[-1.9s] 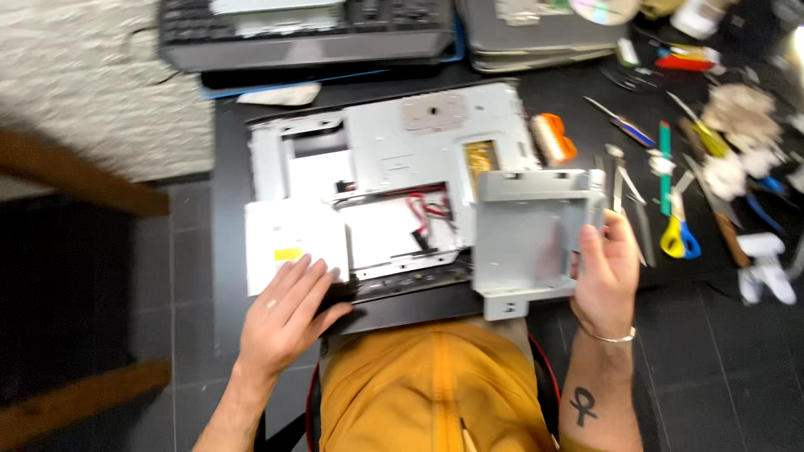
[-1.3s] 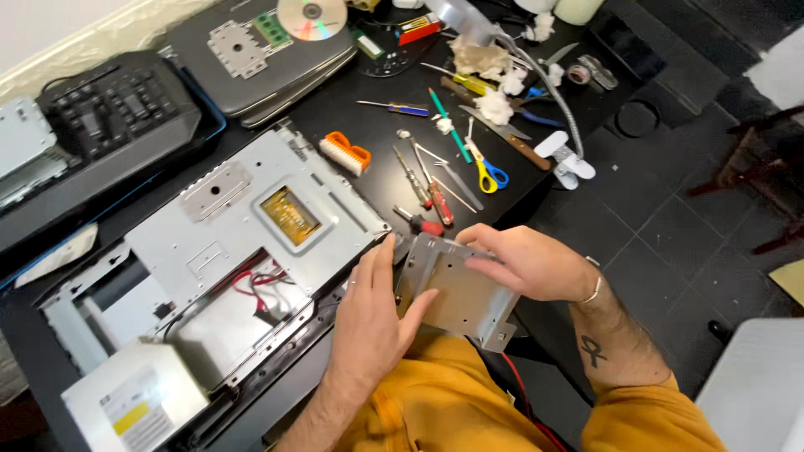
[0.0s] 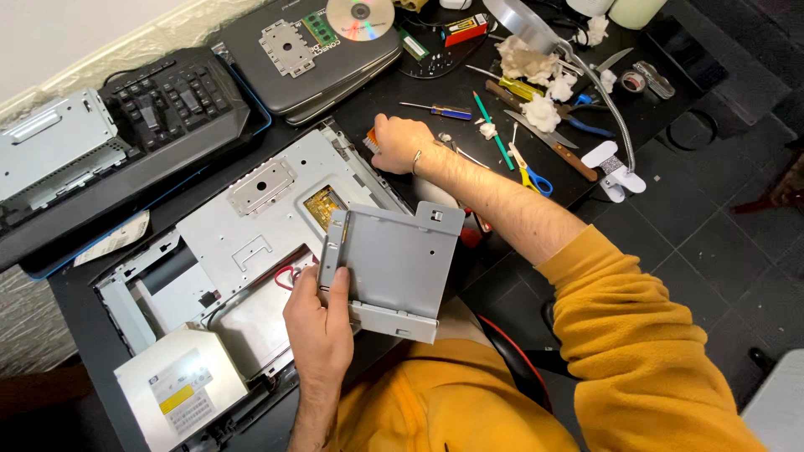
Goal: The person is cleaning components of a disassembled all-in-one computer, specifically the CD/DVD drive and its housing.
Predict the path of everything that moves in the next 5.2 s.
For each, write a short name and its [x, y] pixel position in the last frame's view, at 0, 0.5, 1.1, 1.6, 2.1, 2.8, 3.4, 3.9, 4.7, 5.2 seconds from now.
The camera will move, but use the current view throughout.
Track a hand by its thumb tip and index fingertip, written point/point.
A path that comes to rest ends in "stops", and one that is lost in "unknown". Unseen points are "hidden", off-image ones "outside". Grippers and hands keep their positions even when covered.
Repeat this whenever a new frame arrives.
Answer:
gray metal drive bracket: [392, 267] [486, 243] [627, 267] [682, 233] [766, 287] [782, 271] [779, 242] [792, 259] [730, 266] [769, 265]
orange brush with white bristles: [373, 139] [658, 277] [628, 282] [751, 287] [762, 308] [791, 318] [755, 294] [743, 286] [803, 286] [783, 297]
left hand: [338, 272]/[337, 293] [442, 273]/[434, 253] [575, 269]/[569, 251] [638, 240]/[636, 223] [718, 273]/[739, 254] [735, 259]/[747, 237] [738, 239]/[748, 215] [737, 259]/[760, 238] [693, 253]/[692, 238] [780, 227]/[767, 226]
right hand: [378, 157]/[386, 135] [620, 283]/[641, 241] [615, 284]/[631, 272] [737, 277]/[753, 276] outside/[762, 316] outside/[792, 328] [743, 302]/[755, 297] [737, 298]/[742, 295] [738, 289]/[789, 283] [750, 312]/[783, 307]

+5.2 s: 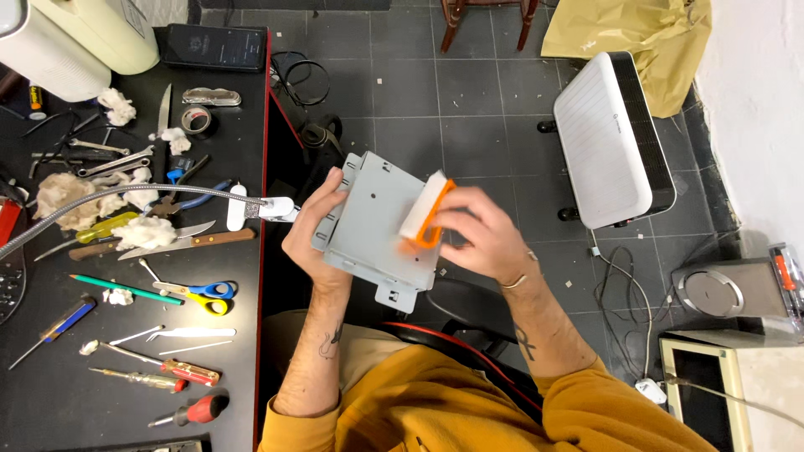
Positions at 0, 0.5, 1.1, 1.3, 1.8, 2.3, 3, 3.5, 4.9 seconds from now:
gray metal drive bracket: [379, 226] [393, 238] [381, 245] [367, 248] [391, 267] [378, 208] [362, 207] [356, 217] [351, 204]
orange brush with white bristles: [428, 211] [414, 185] [404, 190] [417, 177] [430, 155] [455, 174] [373, 234] [389, 218] [425, 201]
left hand: [350, 198]/[350, 196] [376, 228]/[379, 220] [356, 230]/[362, 231] [333, 236]/[340, 233] [350, 237]/[353, 230] [349, 221]/[338, 230] [335, 224]/[331, 219] [317, 235]/[317, 226] [322, 223]/[312, 222]
right hand: [427, 239]/[433, 221] [403, 194]/[418, 179] [405, 195]/[401, 172] [407, 188]/[410, 169] [419, 163]/[426, 152] [465, 164]/[462, 158] [371, 242]/[361, 229] [389, 227]/[383, 212] [420, 210]/[425, 199]

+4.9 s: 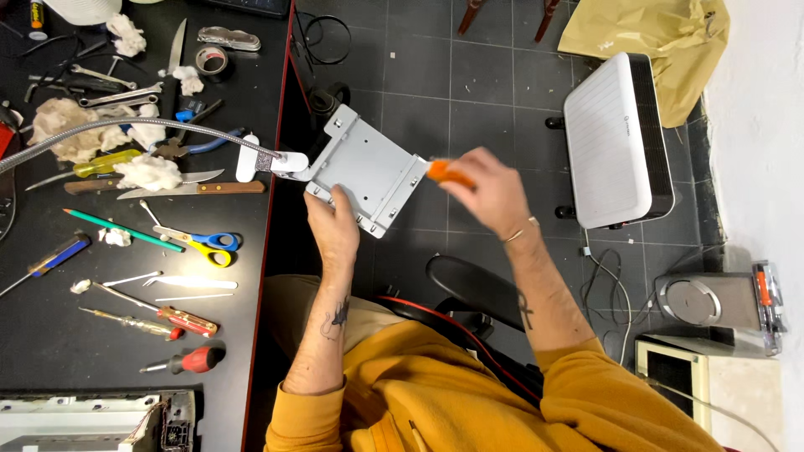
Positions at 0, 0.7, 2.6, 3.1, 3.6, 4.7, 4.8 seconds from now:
gray metal drive bracket: [366, 171] [408, 212] outside outside outside stops
orange brush with white bristles: [446, 173] [506, 161] hidden hidden [225, 377] outside outside
left hand: [338, 184]/[326, 182] [360, 226]/[348, 206] outside outside outside outside outside
right hand: [440, 182]/[447, 171] [505, 150]/[502, 152] unknown

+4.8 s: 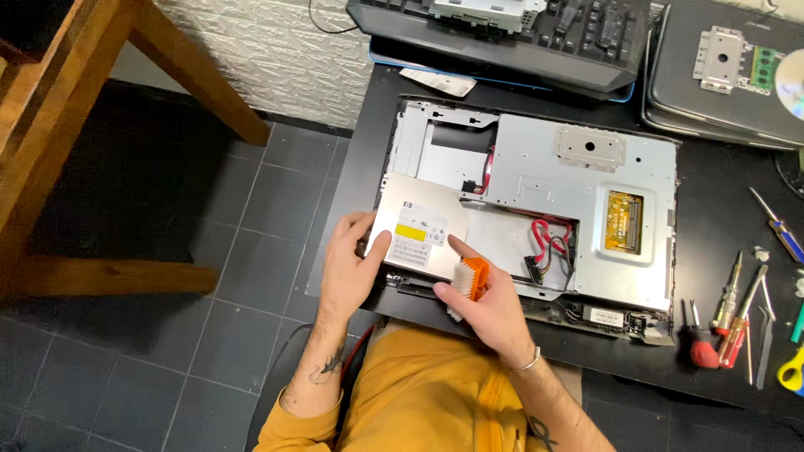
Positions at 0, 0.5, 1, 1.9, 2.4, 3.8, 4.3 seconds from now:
orange brush with white bristles: [469, 281] [509, 308] outside outside outside outside outside
silver slim CD/DVD drive: [418, 226] [443, 245] [650, 386] outside outside outside outside
left hand: [391, 233]/[382, 216] [407, 261]/[399, 237] [622, 350]/[646, 351] outside outside outside outside
right hand: [435, 291]/[451, 240] [467, 311]/[485, 266] [695, 435]/[702, 417] outside outside outside outside

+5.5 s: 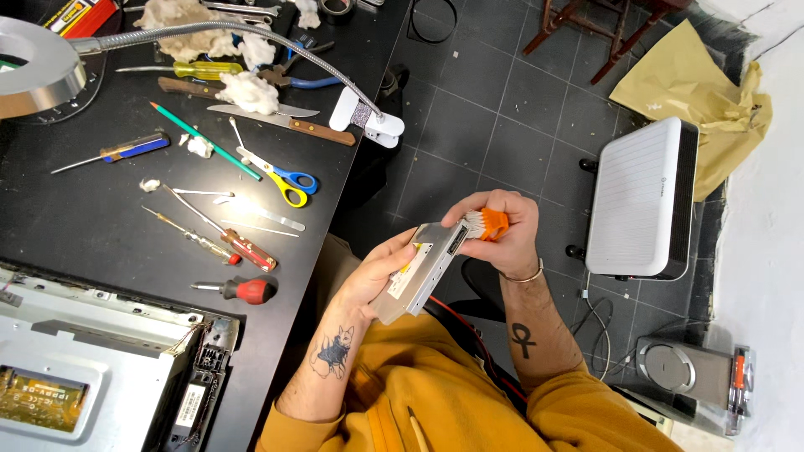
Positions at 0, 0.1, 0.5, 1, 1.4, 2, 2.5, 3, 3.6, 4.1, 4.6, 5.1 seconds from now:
orange brush with white bristles: [486, 225] [487, 225] [494, 204] [467, 219] [455, 224] [488, 200] [462, 240] [456, 271] [500, 182] [483, 228] [493, 162] [489, 209]
silver slim CD/DVD drive: [418, 270] [420, 269] [432, 227] [415, 224] [416, 214] [412, 222] [407, 226] [416, 225] [427, 234] [438, 247] [444, 260] [441, 246]
left hand: [415, 246]/[442, 227] [414, 246]/[442, 228] [352, 220]/[436, 220] [428, 242]/[421, 238] [418, 226]/[413, 209] [406, 233]/[410, 216] [409, 267]/[414, 220] [411, 240]/[418, 220] [436, 251]/[442, 245] [445, 270]/[455, 261] [442, 285]/[456, 273] [438, 277]/[444, 252]
right hand: [448, 249]/[491, 236] [448, 252]/[492, 235] [477, 186]/[511, 195] [462, 190]/[466, 198] [452, 225]/[456, 222] [485, 196]/[490, 202] [441, 244]/[456, 243] [442, 282]/[450, 271] [492, 181]/[502, 178] [461, 232]/[463, 224] [483, 168]/[496, 163] [485, 190]/[483, 194]

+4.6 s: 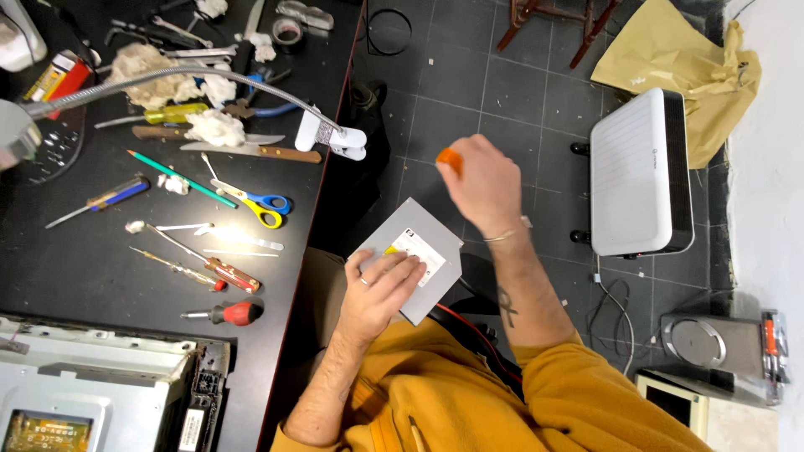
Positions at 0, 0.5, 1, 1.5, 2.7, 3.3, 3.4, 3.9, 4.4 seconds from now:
orange brush with white bristles: [450, 161] [448, 206] [442, 168] [412, 237] [463, 257] [462, 259] [461, 259] [470, 260] [479, 255]
silver slim CD/DVD drive: [410, 260] [400, 247] [372, 211] [367, 213] [409, 233] [406, 236] [404, 235] [411, 228] [418, 255]
left hand: [410, 285]/[423, 271] [390, 275]/[398, 252] [364, 215]/[354, 215] [355, 208]/[354, 207] [399, 263]/[412, 226] [395, 249]/[406, 227] [384, 247]/[389, 222] [326, 230]/[366, 212] [364, 208]/[400, 213]
right hand: [440, 167]/[453, 161] [440, 188]/[440, 193] [426, 166]/[443, 161] [390, 241]/[404, 233] [436, 222]/[459, 231] [430, 223]/[449, 236] [430, 221]/[448, 231] [436, 207]/[418, 210] [433, 232]/[434, 236]

